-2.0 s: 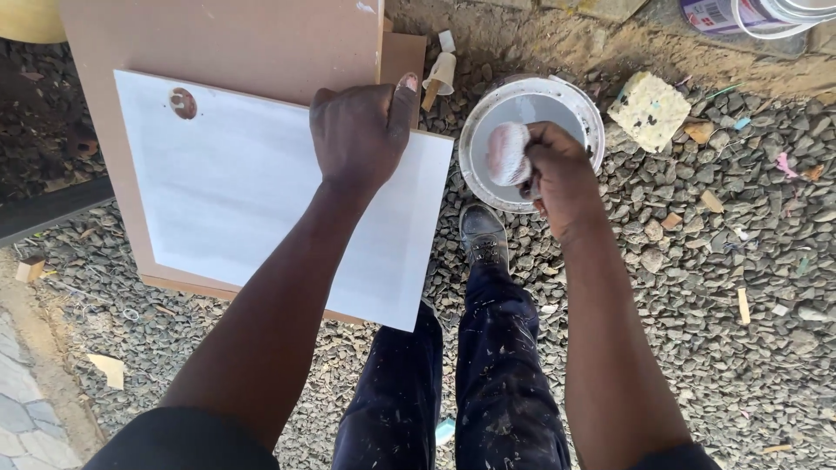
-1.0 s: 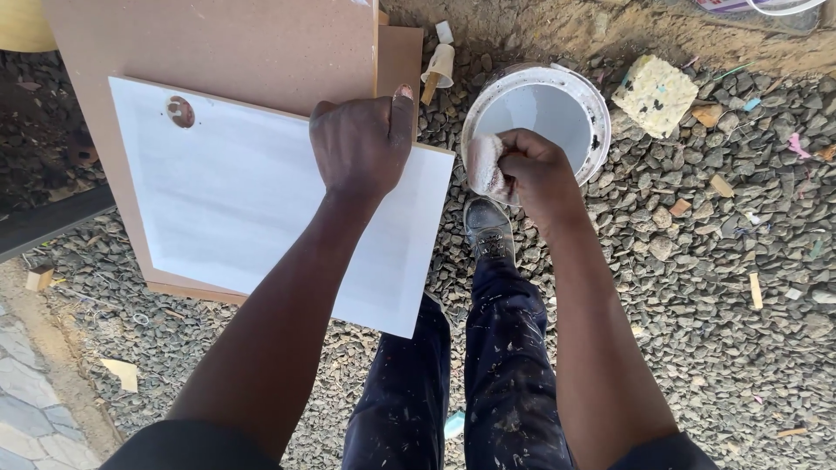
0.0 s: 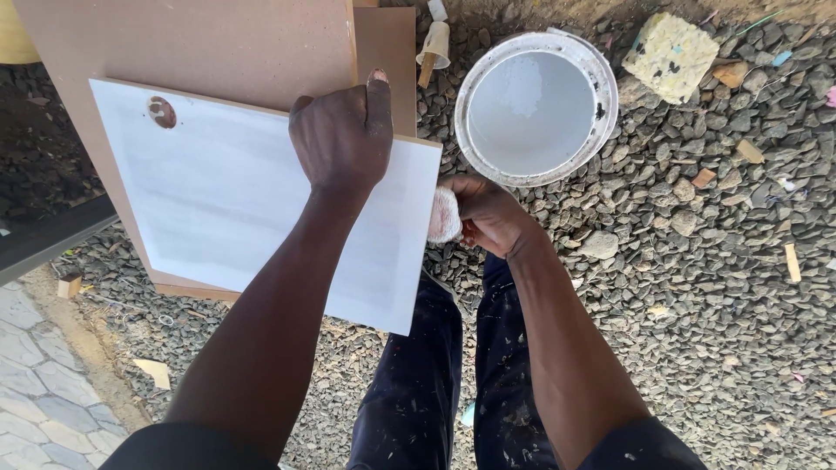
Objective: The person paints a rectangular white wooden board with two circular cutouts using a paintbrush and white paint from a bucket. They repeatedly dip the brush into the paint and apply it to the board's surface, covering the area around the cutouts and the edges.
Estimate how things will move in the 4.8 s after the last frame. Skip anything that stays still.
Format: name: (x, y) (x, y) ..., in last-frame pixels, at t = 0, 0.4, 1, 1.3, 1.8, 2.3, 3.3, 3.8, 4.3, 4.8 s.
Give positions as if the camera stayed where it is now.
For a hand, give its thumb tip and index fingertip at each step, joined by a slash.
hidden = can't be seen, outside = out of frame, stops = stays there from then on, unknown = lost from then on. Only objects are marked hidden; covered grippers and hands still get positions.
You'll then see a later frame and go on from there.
white wooden board with two holes: (261, 204) (263, 207) (263, 215) (256, 225) (252, 225) (250, 238) (288, 177) (299, 168) (289, 156) (270, 162)
round paint dabbing pad: (444, 215) (434, 283) (479, 310) (499, 237) (492, 196) (482, 228) (512, 111) (514, 89) (496, 118) (498, 147)
left hand: (370, 76)/(359, 136) (365, 71)/(352, 131) (399, 169)/(360, 163) (376, 199)/(383, 158) (389, 212)/(368, 162) (133, 73)/(196, 145) (399, 245)/(387, 232) (381, 232)/(375, 208) (383, 185)/(376, 152) (422, 189)/(424, 157)
right hand: (441, 218)/(429, 201) (434, 287)/(417, 270) (489, 308)/(472, 290) (517, 235)/(501, 213) (513, 184)/(473, 185) (505, 242)/(484, 201) (501, 122)/(511, 96) (516, 100)/(521, 76) (511, 110)/(508, 113) (496, 125)/(494, 131)

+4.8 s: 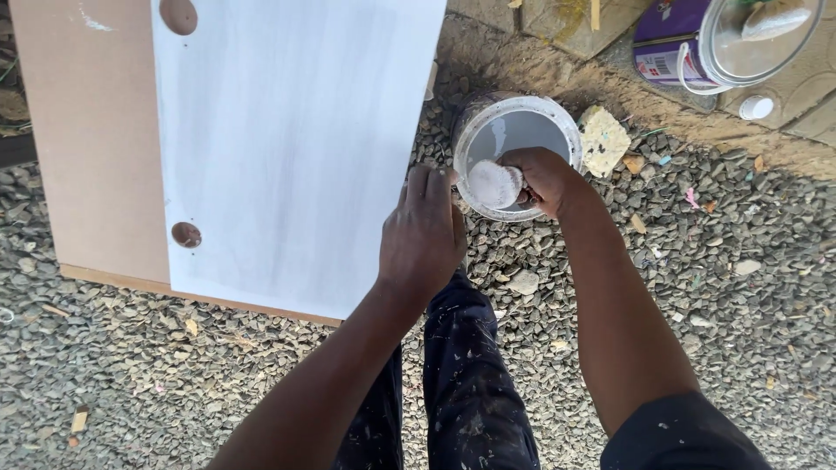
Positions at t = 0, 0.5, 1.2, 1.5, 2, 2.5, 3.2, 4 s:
white wooden board with two holes: (290, 150) (302, 149) (302, 149) (307, 145) (304, 131) (304, 143) (304, 139) (304, 149)
round paint dabbing pad: (494, 184) (496, 189) (521, 192) (452, 205) (446, 93) (435, 141) (421, 194) (404, 277)
left hand: (445, 208)/(451, 180) (453, 206)/(451, 187) (432, 190)/(439, 196) (326, 81)/(317, 151) (343, 76)/(314, 142) (343, 89)/(313, 157) (348, 91)/(318, 151) (354, 99)/(308, 155)
right hand: (497, 165)/(492, 170) (486, 185)/(497, 190) (532, 194)/(507, 185) (466, 215)/(459, 204) (468, 91)/(461, 96) (452, 131)/(447, 149) (435, 204)/(431, 191) (419, 270)/(399, 267)

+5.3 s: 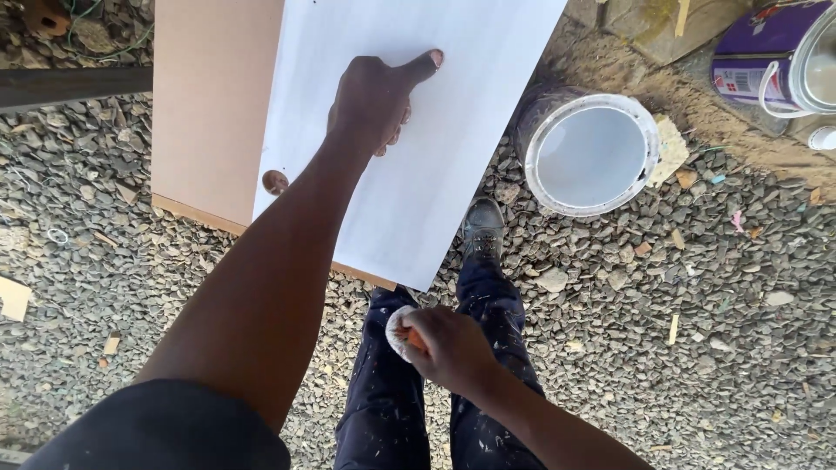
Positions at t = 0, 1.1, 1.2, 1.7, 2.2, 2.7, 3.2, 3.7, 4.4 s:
white wooden board with two holes: (398, 120) (418, 101) (419, 102) (423, 104) (416, 103) (441, 126) (446, 125) (448, 117) (442, 127)
round paint dabbing pad: (405, 334) (458, 257) (442, 298) (572, 159) (533, 138) (555, 162) (616, 109) (636, 60) (581, 98)
left hand: (441, 56)/(395, 109) (445, 65)/(422, 106) (444, 67)/(421, 107) (451, 64)/(424, 110) (465, 59)/(421, 111) (475, 87)/(437, 137) (463, 110)/(427, 150) (476, 106)/(419, 137) (464, 110)/(424, 147)
right hand: (406, 343)/(405, 325) (466, 265)/(465, 259) (454, 303)/(450, 299) (575, 158)/(554, 161) (542, 137)/(504, 133) (558, 160)/(519, 146) (624, 132)/(632, 106) (657, 42)/(614, 40) (579, 110)/(585, 74)

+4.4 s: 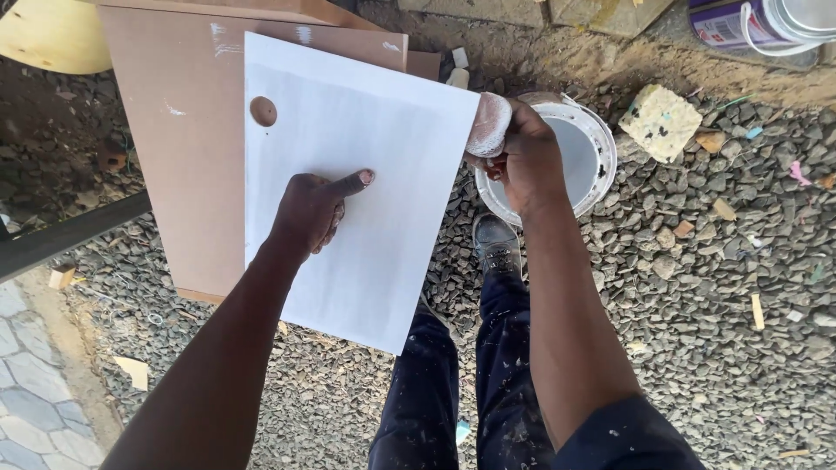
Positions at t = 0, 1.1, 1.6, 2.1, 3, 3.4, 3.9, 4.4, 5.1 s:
white wooden board with two holes: (350, 196) (348, 210) (348, 212) (347, 204) (351, 200) (339, 200) (341, 203) (333, 211) (297, 272)
round paint dabbing pad: (489, 127) (421, 331) (420, 335) (451, 233) (526, 61) (545, 165) (481, 281) (456, 292) (482, 369)
left hand: (368, 174)/(338, 217) (373, 184)/(336, 222) (373, 184)/(336, 221) (368, 175)/(344, 222) (374, 175)/(328, 218) (357, 176)/(336, 220) (247, 243)/(228, 223) (243, 279)/(235, 266) (329, 382)/(308, 355)
right hand: (491, 138)/(485, 105) (440, 332)/(403, 309) (426, 335)/(408, 324) (454, 213)/(437, 214) (542, 79)/(518, 38) (547, 160)/(522, 158) (493, 290)/(477, 291) (471, 304)/(454, 290) (492, 395)/(465, 344)

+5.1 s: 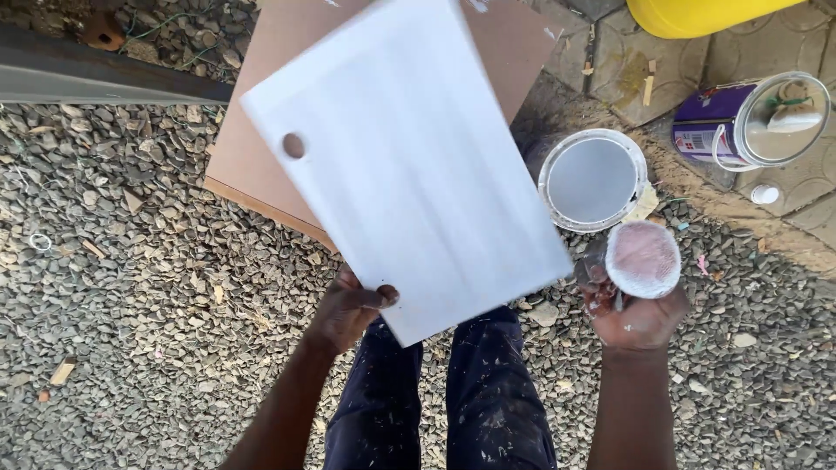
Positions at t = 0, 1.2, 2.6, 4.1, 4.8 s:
white wooden board with two holes: (411, 176) (381, 138) stops
round paint dabbing pad: (643, 261) (574, 157) (573, 177) (500, 284) (526, 201)
left hand: (384, 305)/(358, 277) (558, 264)/(557, 285) (549, 194)/(543, 196) (474, 106)/(463, 163) (470, 105)/(461, 163)
right hand: (659, 277)/(617, 247) (574, 168)/(570, 164) (581, 175)/(578, 177) (513, 284)/(508, 284) (539, 195)/(526, 201)

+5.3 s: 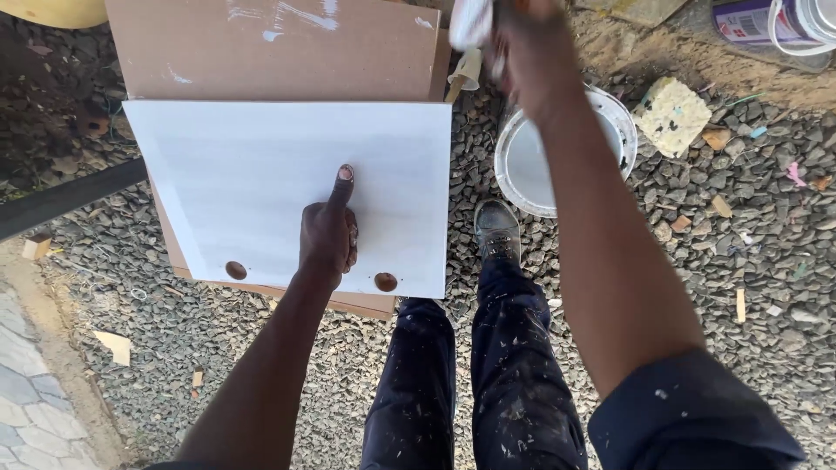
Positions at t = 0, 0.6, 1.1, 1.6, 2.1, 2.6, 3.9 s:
round paint dabbing pad: (472, 22) (487, 96) (465, 126) (464, 293) (461, 102) (458, 224) (436, 63)
right hand: outside/(480, 9) (504, 86)/(471, 87) (467, 137)/(442, 117) (477, 289)/(452, 280) (474, 97)/(455, 78) (463, 220)/(438, 202) (446, 57)/(434, 22)

